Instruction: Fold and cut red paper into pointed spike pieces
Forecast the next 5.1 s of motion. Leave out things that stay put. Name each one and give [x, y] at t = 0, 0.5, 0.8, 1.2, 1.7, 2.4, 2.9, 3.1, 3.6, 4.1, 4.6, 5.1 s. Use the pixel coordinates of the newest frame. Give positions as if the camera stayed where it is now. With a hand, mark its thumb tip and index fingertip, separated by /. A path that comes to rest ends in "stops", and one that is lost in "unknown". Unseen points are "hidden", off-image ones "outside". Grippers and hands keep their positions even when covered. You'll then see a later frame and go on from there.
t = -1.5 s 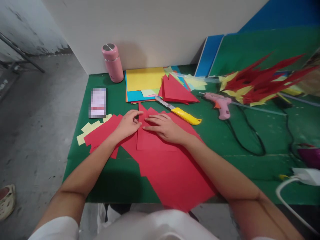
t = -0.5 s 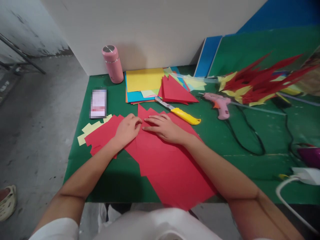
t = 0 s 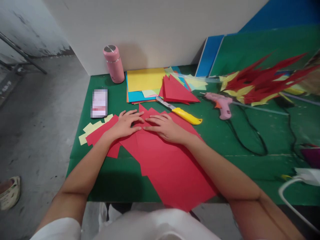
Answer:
red paper sheet folded into a triangle: [153, 135] [154, 135] [154, 133] [153, 133] [152, 133] [151, 132] [152, 131] [152, 131] [152, 122] [162, 131] [153, 131] [149, 129]
left hand: [141, 127]/[144, 124] [141, 130]/[146, 115] [143, 129]/[146, 117] [145, 125]/[145, 118] unknown
right hand: [156, 128]/[143, 128] [153, 126]/[146, 126] [149, 116]/[144, 118] [156, 121]/[152, 122] [161, 128]/[159, 130] [158, 130]/[155, 131] [167, 126]/[173, 133] [167, 123]/[176, 131] [164, 122]/[162, 118] [167, 123]/[161, 117] [166, 128]/[157, 128] [163, 132]/[156, 133]

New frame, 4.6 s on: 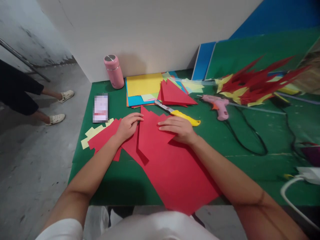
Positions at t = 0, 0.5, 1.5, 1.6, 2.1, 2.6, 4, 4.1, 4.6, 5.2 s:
red paper sheet folded into a triangle: [153, 134] [149, 132] [146, 126] [147, 126] [147, 125] [148, 124] stops
left hand: [136, 119]/[143, 122] [141, 122]/[146, 123] [141, 118]/[143, 119] [143, 127]/[144, 120] [141, 128]/[148, 128] [143, 129]/[153, 130] [148, 129]/[153, 131] stops
right hand: [165, 131]/[157, 130] [163, 135]/[156, 136] [152, 125]/[165, 128] [152, 125]/[164, 127] [150, 126]/[161, 126] [153, 124]/[155, 118] [164, 131]/[156, 133] [163, 132]/[155, 133] [151, 138]/[146, 138] [142, 143]/[133, 143]

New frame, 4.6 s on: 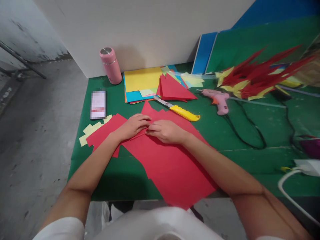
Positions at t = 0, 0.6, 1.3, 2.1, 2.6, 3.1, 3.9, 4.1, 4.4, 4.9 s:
yellow utility knife: [178, 109] [178, 109] [178, 109] [179, 110] [174, 119] [177, 120] [179, 121] [179, 122] [175, 124] [173, 125]
left hand: [147, 125]/[150, 127] [145, 127]/[150, 127] [147, 125]/[151, 127] [150, 134]/[154, 120] [147, 127]/[150, 127] [141, 122]/[150, 120] stops
right hand: [150, 134]/[145, 134] [141, 139]/[132, 140] [171, 124]/[164, 126] [181, 113]/[175, 103] [171, 121]/[163, 115] [175, 122]/[165, 120] [175, 122]/[165, 123] [176, 123]/[166, 124] [172, 124]/[162, 124] [169, 126]/[160, 125]

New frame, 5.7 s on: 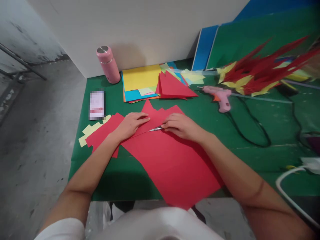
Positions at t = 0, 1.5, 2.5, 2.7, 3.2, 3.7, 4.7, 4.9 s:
red paper sheet folded into a triangle: [150, 119] [150, 118] [150, 117] [150, 118] [150, 120] [152, 121] [168, 84] [173, 82]
yellow utility knife: [169, 126] [169, 125] [154, 133] [155, 133] [182, 110] [186, 111] stops
red paper offcut strip: hidden hidden hidden hidden hidden hidden [128, 113] [122, 120]
left hand: [143, 121]/[151, 119] [143, 121]/[151, 120] [144, 121]/[152, 120] [144, 121]/[152, 120] [149, 130]/[152, 118] [147, 132]/[156, 118] [129, 118]/[129, 106] [122, 123]/[123, 116]
right hand: [165, 129]/[163, 130] [165, 128]/[162, 129] [153, 134]/[150, 133] [153, 135]/[152, 136] [180, 113]/[177, 111] [168, 115]/[158, 111] [187, 84]/[178, 81] [185, 87]/[181, 83]

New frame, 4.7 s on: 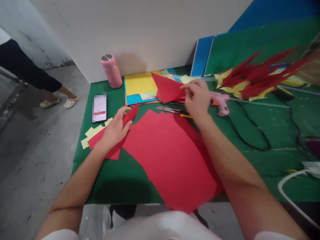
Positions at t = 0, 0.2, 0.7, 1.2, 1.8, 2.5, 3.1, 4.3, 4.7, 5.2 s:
red paper offcut strip: [130, 116] [124, 123] [117, 130] [112, 134] stops
second red paper sheet: [151, 138] [151, 138] [150, 137] [151, 131] [151, 129] [149, 133] [150, 130] [154, 129] [154, 128] [159, 135]
left hand: [130, 121]/[130, 109] [123, 126]/[125, 119] [128, 132]/[127, 124] [140, 131]/[139, 116] [137, 119]/[139, 119] [145, 123]/[137, 113] [146, 124]/[137, 112] [147, 126]/[140, 118] [147, 126]/[140, 120] [149, 132]/[154, 132]
right hand: [186, 89]/[177, 86] [184, 91]/[180, 88] [152, 131]/[148, 119] [162, 120]/[155, 113] [161, 117]/[157, 114] [146, 139]/[142, 134] [149, 130]/[156, 132] [150, 127]/[155, 127] [150, 126]/[155, 126] [153, 120]/[157, 121]

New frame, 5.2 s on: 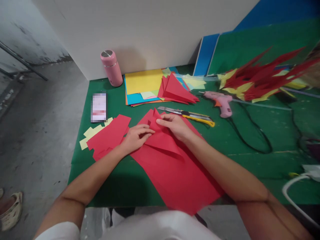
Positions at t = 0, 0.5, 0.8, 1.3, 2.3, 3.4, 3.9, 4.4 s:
second red paper sheet: [161, 137] [161, 137] [161, 137] [161, 136] [155, 134] [156, 141] stops
left hand: [150, 133]/[155, 133] [150, 133]/[155, 132] [150, 134]/[155, 131] [150, 135]/[154, 130] [144, 129]/[147, 123] [143, 130]/[146, 126] [143, 130]/[145, 126] [142, 131]/[146, 122]
right hand: [155, 121]/[159, 122] [155, 120]/[160, 122] [155, 121]/[161, 122] [154, 120]/[160, 122] [152, 130]/[152, 113] [152, 131]/[145, 128] [151, 125]/[148, 125] [150, 123]/[145, 121]

